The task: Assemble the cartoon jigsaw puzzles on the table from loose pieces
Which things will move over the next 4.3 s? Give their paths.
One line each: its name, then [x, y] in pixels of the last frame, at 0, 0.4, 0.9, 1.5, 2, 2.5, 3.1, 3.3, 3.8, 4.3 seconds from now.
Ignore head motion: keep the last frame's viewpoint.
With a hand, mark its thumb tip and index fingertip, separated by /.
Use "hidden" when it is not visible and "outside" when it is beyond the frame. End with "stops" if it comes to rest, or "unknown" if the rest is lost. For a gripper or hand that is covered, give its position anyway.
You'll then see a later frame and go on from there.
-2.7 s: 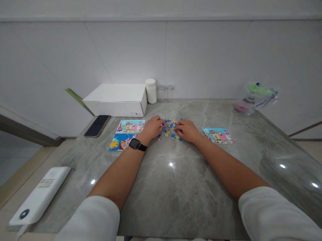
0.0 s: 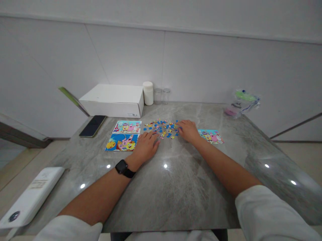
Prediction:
blue jigsaw piece: hidden hidden [176, 125] [166, 145] [165, 148] [182, 143] stops
left hand: [158, 142]/[159, 136] [157, 139]/[158, 135] [161, 143]/[164, 142] [166, 141]/[164, 142] [165, 143]/[163, 147] [165, 149]/[166, 151] [163, 148]/[164, 149] [164, 149]/[164, 150] [165, 151]/[168, 149] [168, 150]/[171, 150]
right hand: [178, 128]/[175, 125] [175, 126]/[174, 126] [174, 125]/[175, 126] [166, 141]/[168, 143] [164, 147]/[166, 145] [183, 142]/[181, 142] [183, 143]/[181, 142] [183, 137]/[181, 137] [172, 135]/[173, 132] [170, 136]/[172, 134]

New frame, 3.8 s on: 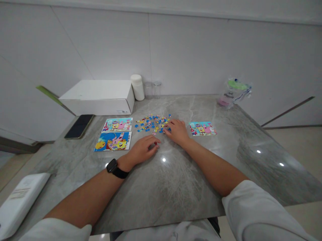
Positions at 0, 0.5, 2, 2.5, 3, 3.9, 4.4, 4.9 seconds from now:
blue jigsaw piece: [166, 129] [162, 131] [169, 128] [174, 133] [178, 137] [177, 138] stops
left hand: [157, 146]/[160, 145] [160, 146]/[163, 146] [156, 145]/[159, 145] [160, 147]/[162, 148] [171, 142]/[174, 140] [174, 146]/[176, 140] stops
right hand: [164, 130]/[165, 127] [163, 131]/[164, 129] [169, 128]/[168, 129] [181, 139]/[179, 139] [181, 139]/[178, 139] [179, 138]/[178, 140] [178, 139]/[180, 142] [179, 141]/[177, 139]

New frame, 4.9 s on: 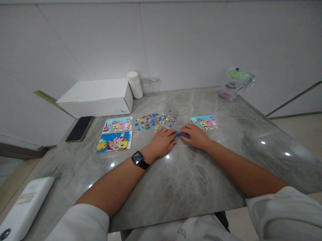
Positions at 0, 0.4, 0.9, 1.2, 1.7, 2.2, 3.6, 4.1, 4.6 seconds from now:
left hand: [176, 143]/[178, 136] [176, 142]/[178, 137] [176, 142]/[178, 137] [176, 143]/[178, 137] [176, 142]/[178, 137] [174, 139]/[177, 136] [163, 127]/[165, 127] [160, 125]/[163, 124] [142, 116]/[142, 112]
right hand: [181, 137]/[179, 135] [180, 136]/[178, 136] [179, 137]/[179, 137] [180, 137]/[180, 137] [180, 137]/[178, 135] [180, 138]/[175, 133] [178, 138]/[174, 133] [178, 138]/[174, 134] [188, 130]/[181, 128]

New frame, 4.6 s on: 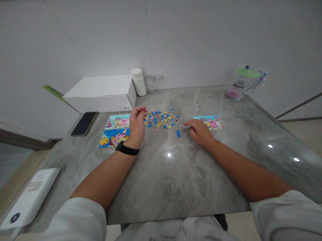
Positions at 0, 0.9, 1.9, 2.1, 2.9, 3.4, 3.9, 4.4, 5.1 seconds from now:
blue jigsaw piece: hidden hidden [164, 126] [165, 127] [159, 118] [158, 117] [159, 116] [159, 119] [160, 119]
left hand: [144, 113]/[145, 110] [126, 99]/[127, 96] [133, 100]/[135, 98] [136, 101]/[138, 100] [158, 116]/[157, 117] [157, 115]/[156, 119] [159, 117]/[158, 119] [158, 119]/[157, 122] [160, 122]/[157, 126]
right hand: [191, 129]/[183, 127] [185, 117]/[183, 117] [165, 127]/[163, 127] [166, 129]/[164, 129] [158, 114]/[159, 114] [159, 118]/[159, 114] [159, 117]/[161, 114] [160, 117]/[159, 116] [159, 120]/[159, 118]

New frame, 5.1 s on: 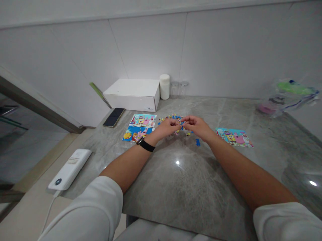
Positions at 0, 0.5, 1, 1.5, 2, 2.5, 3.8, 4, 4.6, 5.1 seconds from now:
blue jigsaw piece: [183, 124] [182, 123] [182, 123] [182, 124] [171, 154] [176, 156] stops
blue jigsaw piece: hidden hidden hidden hidden hidden hidden hidden hidden [162, 122] [186, 133]
left hand: [182, 126]/[178, 130] [181, 123]/[179, 126] [181, 122]/[178, 125] [180, 124]/[178, 127] [152, 102]/[153, 102] [154, 103]/[155, 101] [154, 121]/[154, 119] [159, 123]/[158, 121] [162, 124]/[163, 123] [184, 132]/[185, 130]
right hand: [182, 125]/[181, 122] [181, 125]/[181, 120] [181, 123]/[183, 119] [183, 122]/[183, 119] [174, 152]/[170, 152] [178, 153]/[175, 155] [190, 130]/[189, 131] [191, 130]/[189, 131] [191, 129]/[190, 130] [189, 133]/[188, 134]

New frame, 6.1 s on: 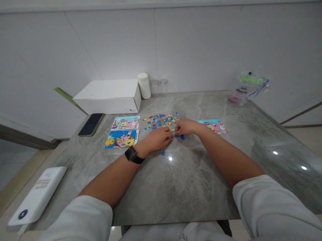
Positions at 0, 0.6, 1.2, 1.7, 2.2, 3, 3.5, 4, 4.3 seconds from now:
light blue jigsaw piece: hidden hidden hidden hidden hidden [156, 119] [157, 137] [160, 144] [161, 143]
left hand: [171, 139]/[173, 139] [172, 142]/[176, 140] [140, 114]/[141, 113] [143, 128]/[144, 126] [143, 129]/[145, 129] [157, 121]/[158, 123] [156, 133]/[155, 135] [161, 140]/[158, 142] [151, 123]/[149, 125]
right hand: [177, 134]/[179, 135] [177, 134]/[179, 134] [186, 118]/[186, 118] [174, 130]/[174, 129] [173, 124]/[171, 124] [160, 129]/[163, 131] [167, 120]/[169, 123] [170, 118]/[171, 121] [170, 118]/[170, 120]

